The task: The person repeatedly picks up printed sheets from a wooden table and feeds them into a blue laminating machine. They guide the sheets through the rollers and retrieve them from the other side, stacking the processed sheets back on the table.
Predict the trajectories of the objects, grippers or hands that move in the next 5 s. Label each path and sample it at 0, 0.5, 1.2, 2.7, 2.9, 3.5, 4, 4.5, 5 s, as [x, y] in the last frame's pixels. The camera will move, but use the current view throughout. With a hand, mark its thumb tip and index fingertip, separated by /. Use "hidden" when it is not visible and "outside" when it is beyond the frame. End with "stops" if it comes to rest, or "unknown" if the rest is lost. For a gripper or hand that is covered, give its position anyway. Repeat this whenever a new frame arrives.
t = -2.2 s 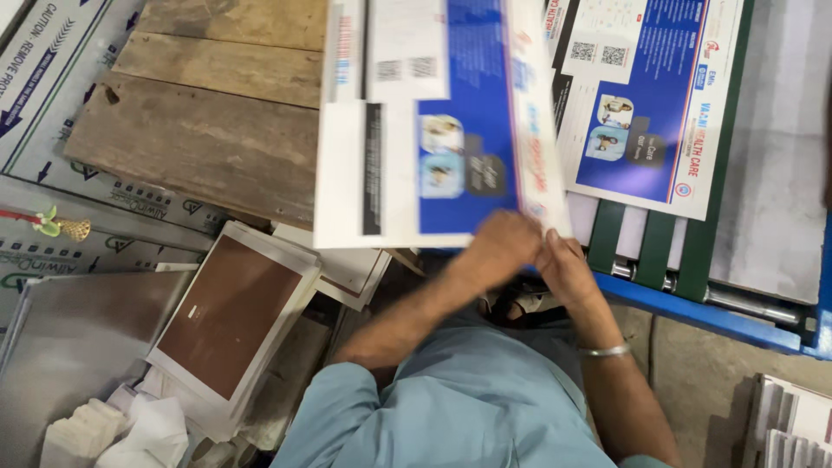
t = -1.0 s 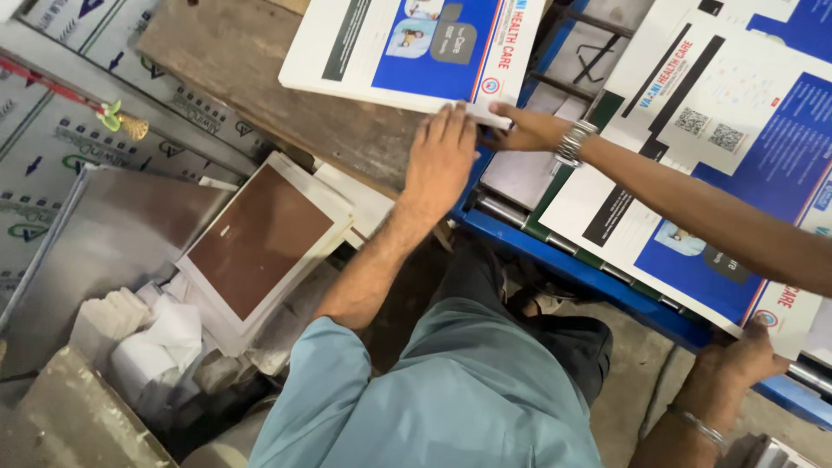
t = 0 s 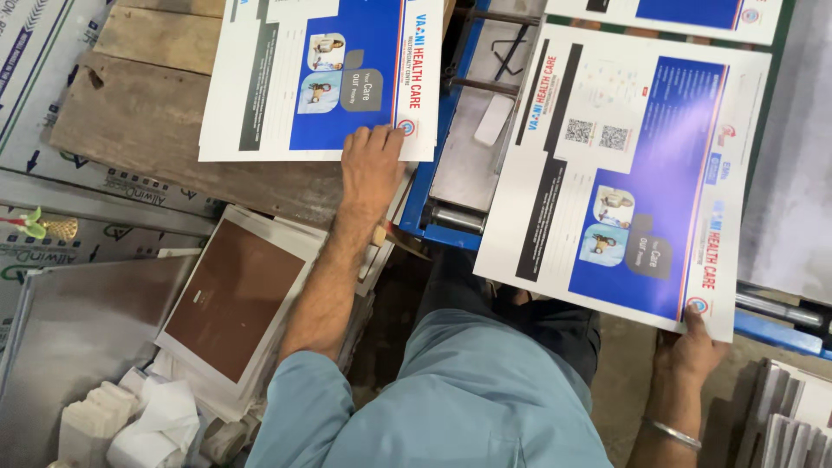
blue and white printed sheet: [624, 169] [633, 114] [632, 66] hidden hidden hidden hidden hidden hidden
blue and white printed sheet: [325, 32] [325, 32] [315, 79] [643, 126] [644, 119] [623, 151] [644, 129] [674, 85] [652, 28]
left hand: [397, 158]/[400, 132] [393, 157]/[395, 123] [387, 121]/[387, 96] [402, 134]/[398, 106] [399, 138]/[401, 111] [409, 139]/[392, 104] [407, 144]/[397, 109] [409, 141]/[396, 112] [408, 144]/[388, 116]
right hand: [690, 302]/[711, 284] [707, 234]/[721, 222] [654, 235]/[649, 223] [726, 242]/[747, 218] [728, 241]/[748, 217] [697, 275]/[718, 257] [700, 258]/[718, 245] [720, 220]/[710, 215] [681, 248]/[678, 242]

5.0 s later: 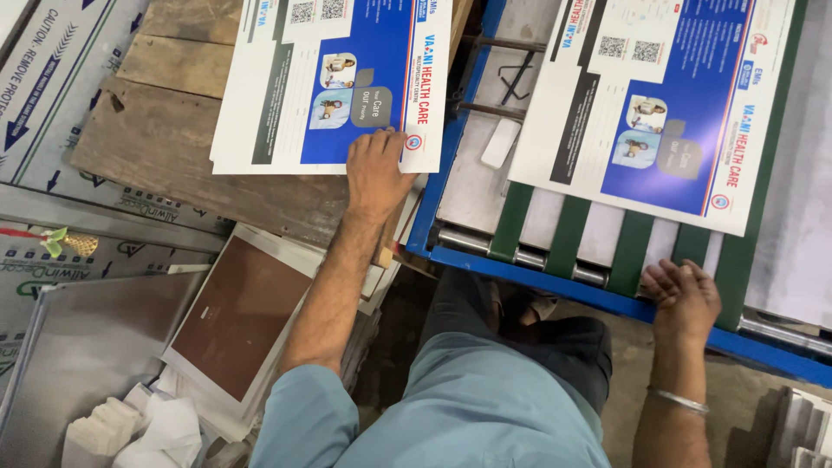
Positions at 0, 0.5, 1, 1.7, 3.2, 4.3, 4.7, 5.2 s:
blue and white printed sheet: [338, 42] [335, 47] [499, 98] [647, 160] [667, 33] stops
blue and white printed sheet: hidden hidden [312, 45] [312, 45] [312, 45] [312, 45] [328, 52] [415, 78]
left hand: [422, 161]/[403, 135] [393, 141]/[397, 120] [481, 210]/[470, 159] [414, 165]/[411, 134] [419, 171]/[406, 147] [427, 175]/[404, 141] [406, 158]/[402, 140] [516, 210]/[520, 167]
right hand: [687, 267]/[684, 261] [617, 242]/[606, 231] [630, 209]/[639, 189] [719, 293]/[740, 276] [698, 277]/[691, 274] [688, 297]/[685, 290] [688, 299]/[687, 293] [551, 195]/[542, 179]

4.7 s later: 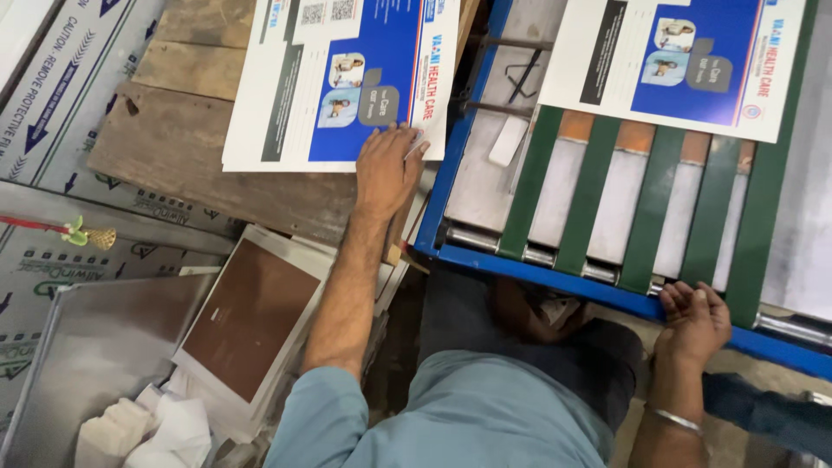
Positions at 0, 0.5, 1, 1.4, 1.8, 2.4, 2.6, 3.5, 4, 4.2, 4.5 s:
blue and white printed sheet: [348, 42] [434, 63] [672, 79] [644, 133] [651, 105] [656, 51] stops
blue and white printed sheet: hidden [348, 44] [348, 44] [348, 44] [348, 44] [348, 44] [348, 44] [471, 70] [648, 120] [644, 135] [620, 163]
left hand: [418, 152]/[414, 134] [527, 202]/[530, 159] [428, 154]/[417, 119] [424, 158]/[422, 136] [437, 160]/[421, 135] [426, 160]/[416, 130] [427, 159]/[416, 132] [518, 220]/[518, 169] [423, 153]/[424, 126] [426, 164]/[422, 133] [435, 145]/[423, 129]
right hand: [699, 294]/[698, 288] [561, 188]/[552, 172] [771, 207]/[786, 197] [740, 279]/[751, 272] [738, 230]/[750, 219] [732, 251]/[726, 248] [705, 262]/[700, 257] [584, 195]/[595, 168] [742, 247]/[761, 238] [736, 271]/[757, 262] [702, 311]/[717, 295]

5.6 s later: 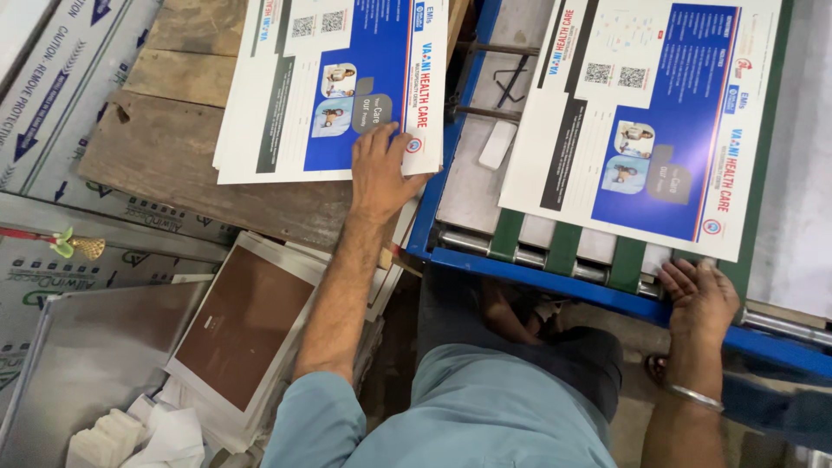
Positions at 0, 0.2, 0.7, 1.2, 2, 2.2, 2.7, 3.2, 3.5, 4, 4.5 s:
blue and white printed sheet: [338, 52] [338, 52] [338, 52] [329, 61] [566, 116] [650, 127] [625, 170] [627, 129] [630, 111] [632, 66] [632, 66]
blue and white printed sheet: hidden hidden hidden hidden [333, 51] [333, 51] [333, 51] [333, 51] [333, 51] [333, 51] [362, 64]
left hand: [432, 175]/[410, 137] [429, 177]/[409, 140] [425, 179]/[407, 142] [408, 164]/[401, 137] [430, 179]/[412, 136] [417, 159]/[409, 134] [429, 174]/[415, 144] [429, 174]/[408, 138] [420, 172]/[409, 142] [418, 169]/[406, 142] [446, 163]/[448, 131]
right hand: [708, 263]/[701, 261] [691, 271]/[710, 263] [648, 270]/[692, 260] [641, 265]/[678, 249] [706, 230]/[717, 217] [764, 247]/[783, 233] [723, 316]/[730, 304] [735, 256]/[731, 255] [729, 239]/[718, 233] [703, 265]/[696, 261] [599, 234]/[590, 220]

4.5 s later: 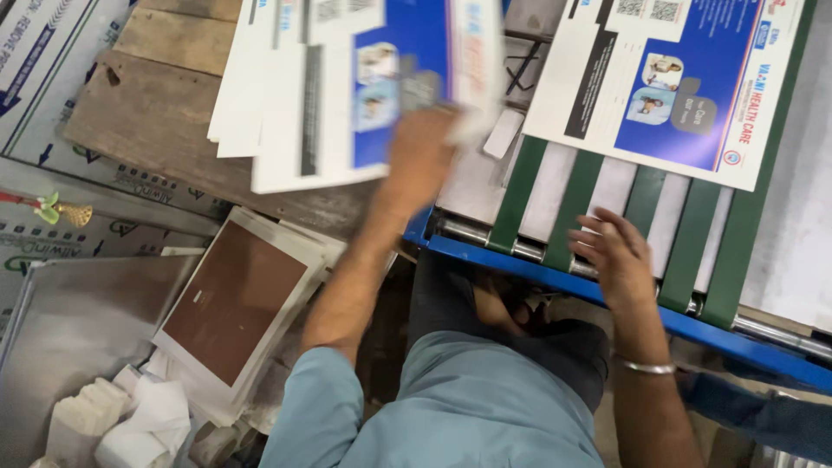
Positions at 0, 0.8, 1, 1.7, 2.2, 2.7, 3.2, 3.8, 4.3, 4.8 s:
blue and white printed sheet: [377, 36] [678, 115] [673, 119] [637, 159] [652, 126] [671, 66] stops
blue and white printed sheet: [244, 78] [244, 78] [244, 78] [244, 78] [244, 78] [244, 78] [343, 35] [481, 67] [664, 119] [653, 145]
left hand: [456, 148]/[460, 115] [422, 136]/[424, 112] [428, 151]/[424, 119] [423, 149]/[418, 110] [425, 152]/[417, 113] [422, 152]/[411, 116] [400, 128]/[392, 109] [521, 224]/[518, 170] [416, 140]/[419, 120] [421, 149]/[419, 111]
right hand: [606, 228]/[597, 213] [747, 240]/[755, 229] [743, 253]/[759, 248] [702, 306]/[716, 292] [714, 255]/[730, 252] [717, 264]/[697, 260] [676, 260]/[665, 254] [593, 201]/[595, 183] [754, 245]/[764, 230] [715, 287]/[725, 273]

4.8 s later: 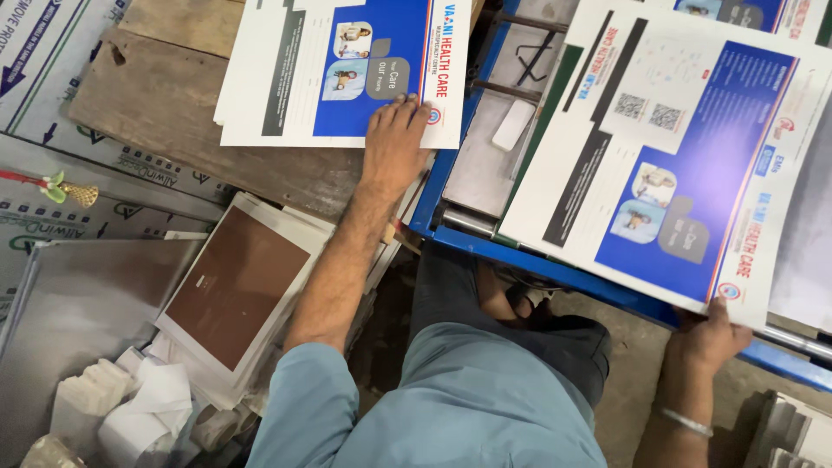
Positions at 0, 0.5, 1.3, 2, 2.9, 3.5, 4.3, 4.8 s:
blue and white printed sheet: [666, 149] [663, 172] [700, 109] [712, 58] [712, 58] hidden hidden hidden
blue and white printed sheet: [351, 23] [351, 23] [369, 14] [359, 20] [567, 95] [685, 140] [656, 161] [673, 124]
left hand: [428, 143]/[427, 105] [428, 142]/[431, 110] [435, 140]/[432, 110] [437, 140]/[428, 112] [480, 180]/[473, 129] [444, 153]/[438, 123] [451, 157]/[425, 113] [444, 152]/[425, 116]
right hand: [720, 295]/[731, 281] [706, 319]/[714, 305] [737, 251]/[724, 244] [657, 286]/[648, 279] [683, 226]/[698, 204] [759, 279]/[777, 270] [718, 297]/[732, 288] [729, 281]/[715, 278]

